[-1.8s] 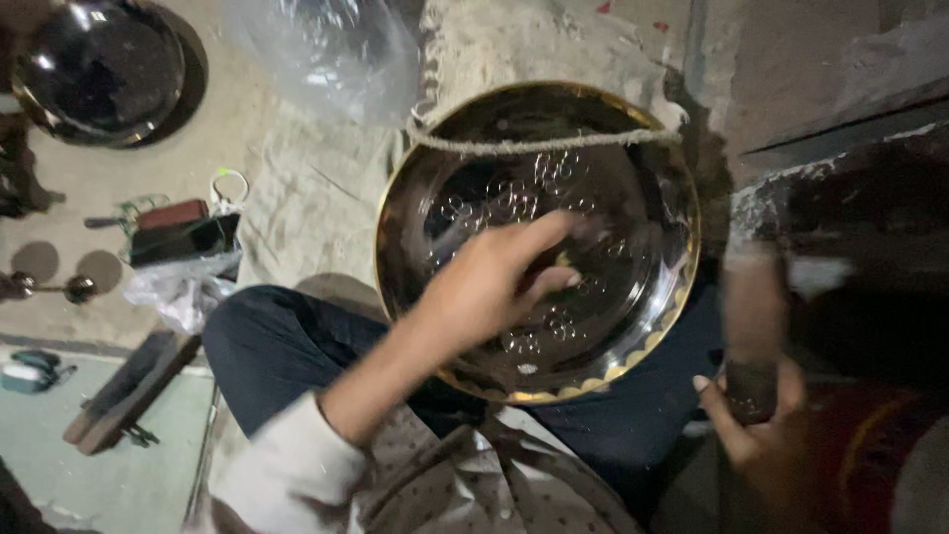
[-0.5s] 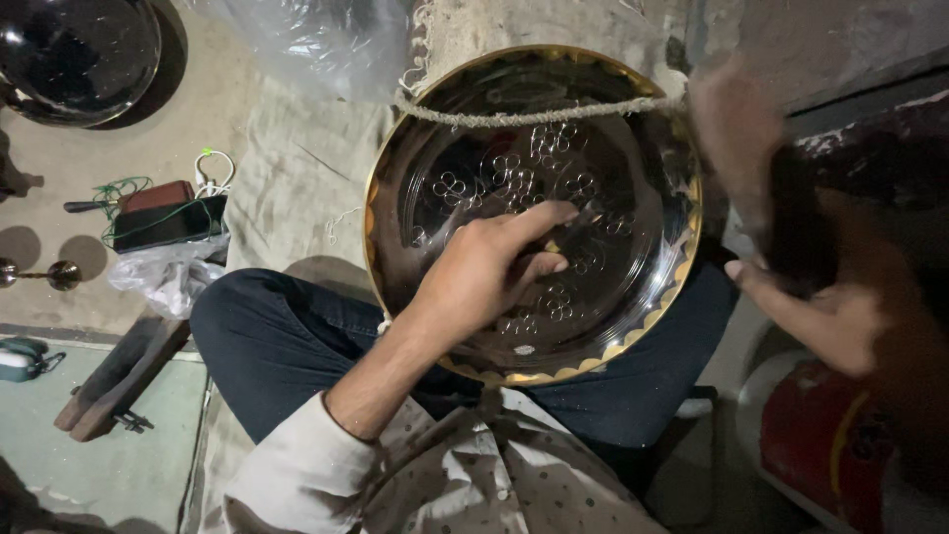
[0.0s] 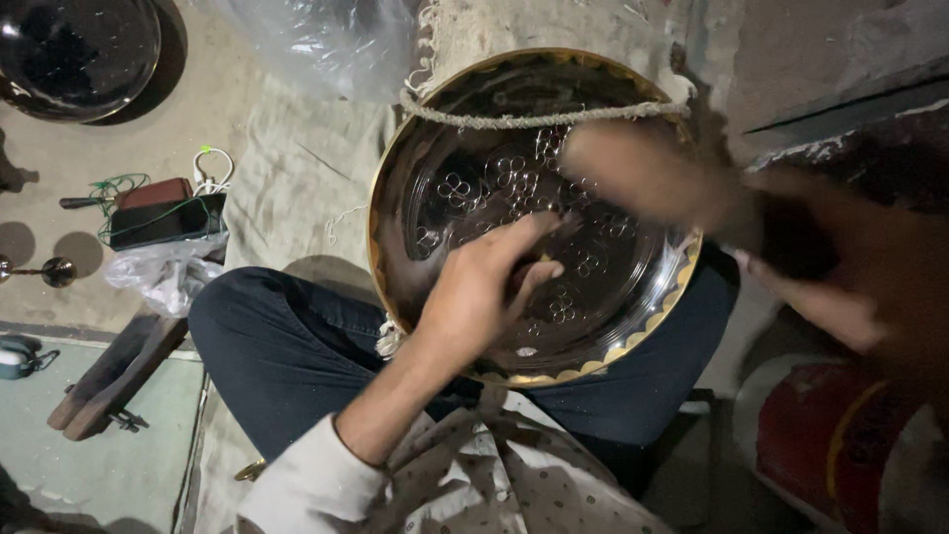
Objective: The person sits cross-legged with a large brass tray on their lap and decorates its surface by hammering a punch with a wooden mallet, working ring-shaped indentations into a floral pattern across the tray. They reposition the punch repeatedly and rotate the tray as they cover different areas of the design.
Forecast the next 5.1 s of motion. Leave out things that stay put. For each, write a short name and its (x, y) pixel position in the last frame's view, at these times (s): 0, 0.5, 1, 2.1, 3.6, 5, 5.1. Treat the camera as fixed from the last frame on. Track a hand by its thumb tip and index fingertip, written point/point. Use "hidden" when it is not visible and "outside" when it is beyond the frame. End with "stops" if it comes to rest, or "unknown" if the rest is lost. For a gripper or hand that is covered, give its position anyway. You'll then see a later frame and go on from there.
wooden mallet: (697, 196) (710, 185) (696, 225) (882, 303) (716, 225) (700, 355) (769, 345)
metal punch: (552, 237) (531, 241) (541, 243) (594, 255) (573, 236) (615, 304) (615, 299)
left hand: (557, 269)/(555, 219) (553, 267)/(538, 214) (566, 274)/(561, 215) (584, 287)/(614, 235) (579, 274)/(577, 216) (570, 306)/(622, 289) (565, 294)/(632, 279)
right hand: (731, 255)/(770, 253) (769, 264)/(747, 219) (756, 268)/(796, 229) (752, 321)/(779, 330) (780, 297)/(777, 228) (677, 395)/(718, 366) (680, 388)/(720, 360)

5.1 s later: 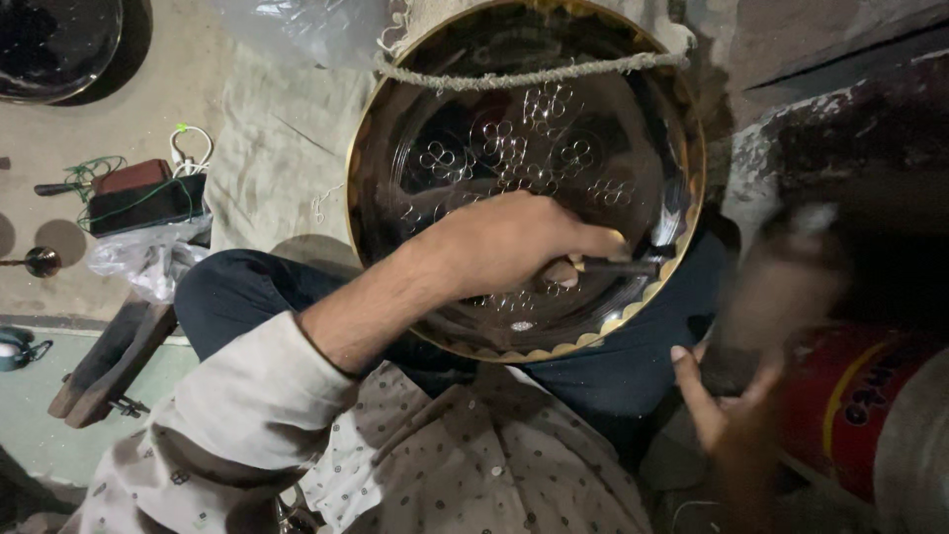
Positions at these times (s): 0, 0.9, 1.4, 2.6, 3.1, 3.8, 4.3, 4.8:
wooden mallet: (768, 309) (768, 164) (834, 264) (784, 358) (787, 351) (704, 217) (683, 163) (737, 86)
metal punch: (614, 268) (552, 222) (586, 230) (629, 285) (623, 275) (566, 224) (530, 228) (515, 235)
left hand: (563, 265)/(630, 247) (553, 260)/(546, 209) (584, 266)/(600, 211) (591, 289)/(642, 271) (586, 265)/(636, 255) (574, 251)/(576, 204) (555, 246)/(521, 235) (546, 247)/(511, 221)
right hand: (679, 354)/(718, 324) (768, 275)/(803, 207) (762, 325)/(815, 268) (674, 393)/(703, 381) (682, 380)/(732, 373) (768, 279)/(780, 210) (806, 212)/(736, 147) (742, 193)/(728, 151)

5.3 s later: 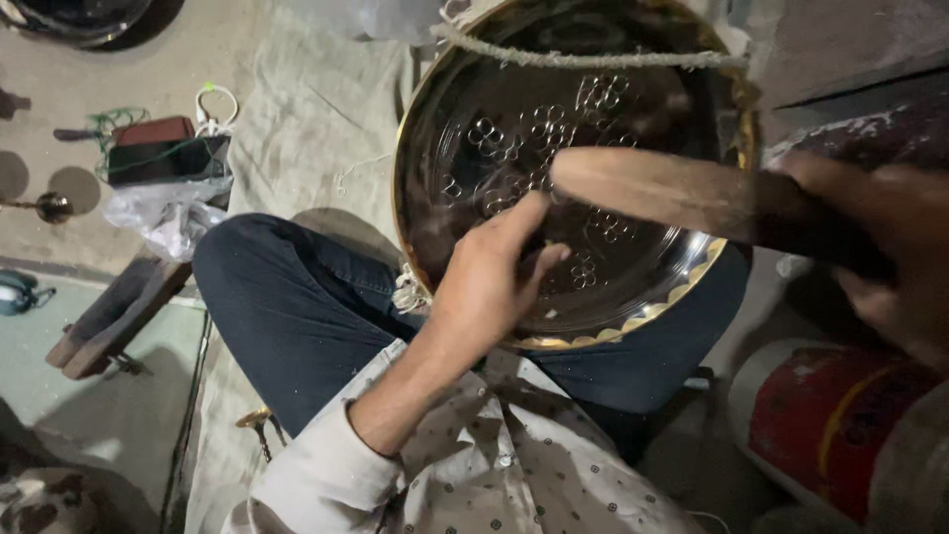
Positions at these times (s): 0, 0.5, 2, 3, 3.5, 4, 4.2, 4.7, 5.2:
dark round tray with brass rim: (574, 166) (574, 166) (574, 166) (574, 166) (574, 166) (574, 166) (561, 173) (557, 162) (552, 169)
wooden mallet: (715, 203) (742, 311) (766, 177) (691, 170) (743, 210) (579, 408) (547, 380) stops
metal punch: (541, 217) (624, 272) (577, 225) (523, 229) (539, 193) (363, 175) (383, 175) outside (383, 134)
white rope: (587, 61) (587, 61) (587, 61) (587, 61) (587, 61) (587, 61) (587, 61) (628, 16) (556, 139)
left hand: (565, 248)/(546, 216) (588, 291)/(639, 256) (565, 261)/(566, 225) (552, 246)/(524, 212) (567, 226)/(555, 171) (389, 191)/(375, 166) (411, 170)/(402, 134) (496, 33)/outside (423, 152)/(398, 99)
right hand: (799, 247)/(771, 185) (686, 383)/(721, 357) (780, 299)/(776, 223) (780, 189)/(750, 137) (820, 279)/(814, 204) (621, 474)/(610, 430) (700, 290)/(712, 261) (683, 159)/(720, 94) (679, 169)/(703, 154)

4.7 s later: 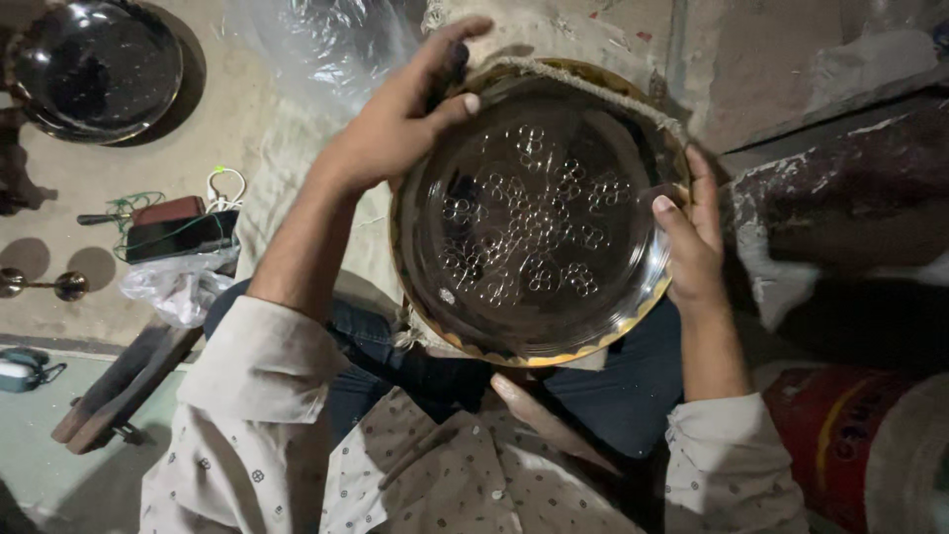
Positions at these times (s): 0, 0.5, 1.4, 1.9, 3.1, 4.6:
wooden mallet: (552, 423) (552, 423) (552, 423) (593, 430) (663, 274) (777, 350)
metal punch: (452, 67) (376, 198) (345, 205) (512, 273) (527, 271) (581, 303)
white rope: (586, 86) (536, 192) (545, 169) stops
left hand: (474, 105)/(482, 36) (414, 212)/(389, 167) (378, 215)/(344, 169) (532, 310)/(523, 249) (532, 299)/(528, 267) (550, 327)/(595, 293)
right hand: (658, 202)/(683, 142) (656, 211)/(676, 196) (664, 342)/(691, 300) (631, 465)/(636, 441) (718, 323)/(728, 276) (669, 394)/(721, 354)

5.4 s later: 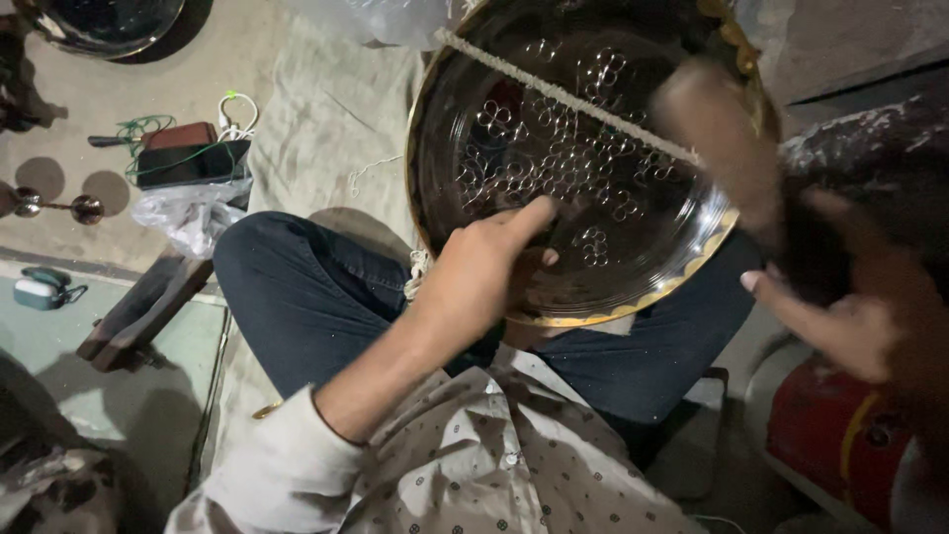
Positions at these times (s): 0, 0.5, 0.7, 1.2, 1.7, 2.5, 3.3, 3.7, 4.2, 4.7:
wooden mallet: (749, 178) (682, 195) (666, 175) (653, 179) (665, 190) (796, 132) (760, 241) (769, 338) (766, 391) (686, 370)
metal punch: (552, 225) (510, 225) (502, 229) (500, 234) (506, 235) (509, 241) (581, 245) (608, 262) (613, 309) (611, 320)
left hand: (546, 256)/(550, 218) (530, 255)/(505, 225) (527, 254)/(500, 225) (526, 260)/(499, 234) (527, 258)/(503, 233) (539, 270)/(507, 225) (561, 277)/(589, 226) (579, 294)/(618, 250) (570, 317)/(621, 303) (559, 314)/(616, 311)
right hand: (772, 293)/(761, 248) (755, 255)/(720, 215) (744, 225)/(709, 178) (738, 215)/(704, 167) (766, 220)/(723, 177) (750, 247)/(772, 227) (782, 321)/(798, 263) (702, 414)/(739, 383) (649, 424)/(678, 418) (651, 414)/(688, 393)

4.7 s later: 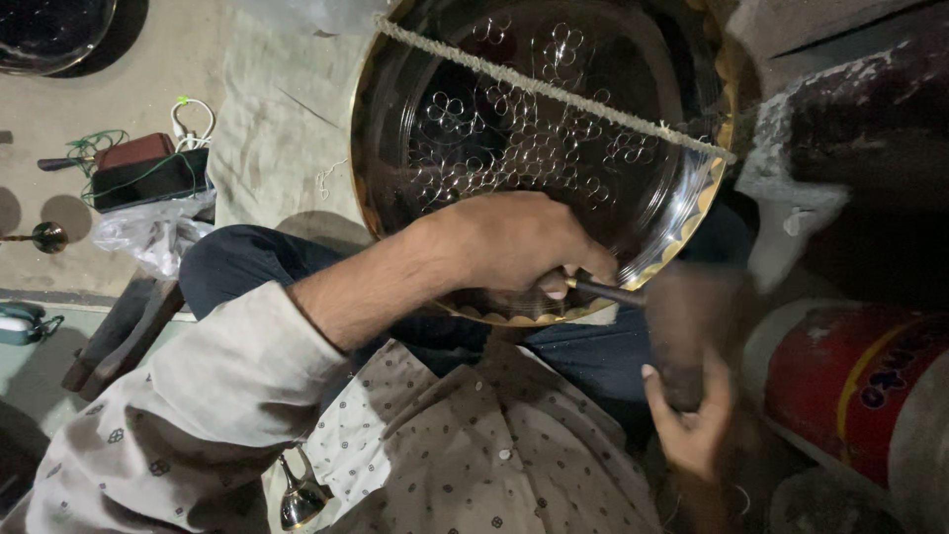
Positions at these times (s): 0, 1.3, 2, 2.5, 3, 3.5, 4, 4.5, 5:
wooden mallet: (687, 334) (703, 303) (821, 320) (715, 254) (716, 175) (839, 99) (701, 179) (740, 221) (746, 306)
metal punch: (608, 292) (607, 269) (598, 254) (584, 223) (523, 205) (511, 217) (529, 210) (567, 230) (604, 267)
left hand: (556, 291)/(612, 282) (560, 282)/(610, 251) (570, 276)/(608, 241) (551, 256)/(569, 216) (534, 239)/(522, 200) (537, 244)/(502, 219) (542, 249)/(523, 215) (554, 263)/(572, 217) (564, 286)/(609, 249)
right hand: (655, 379)/(691, 355) (672, 365)/(703, 333) (679, 348)/(719, 325) (752, 294)/(799, 250) (785, 204)/(810, 151) (757, 205)/(745, 154) (776, 224)/(762, 191) (772, 296)/(786, 250) (690, 380)/(731, 353)

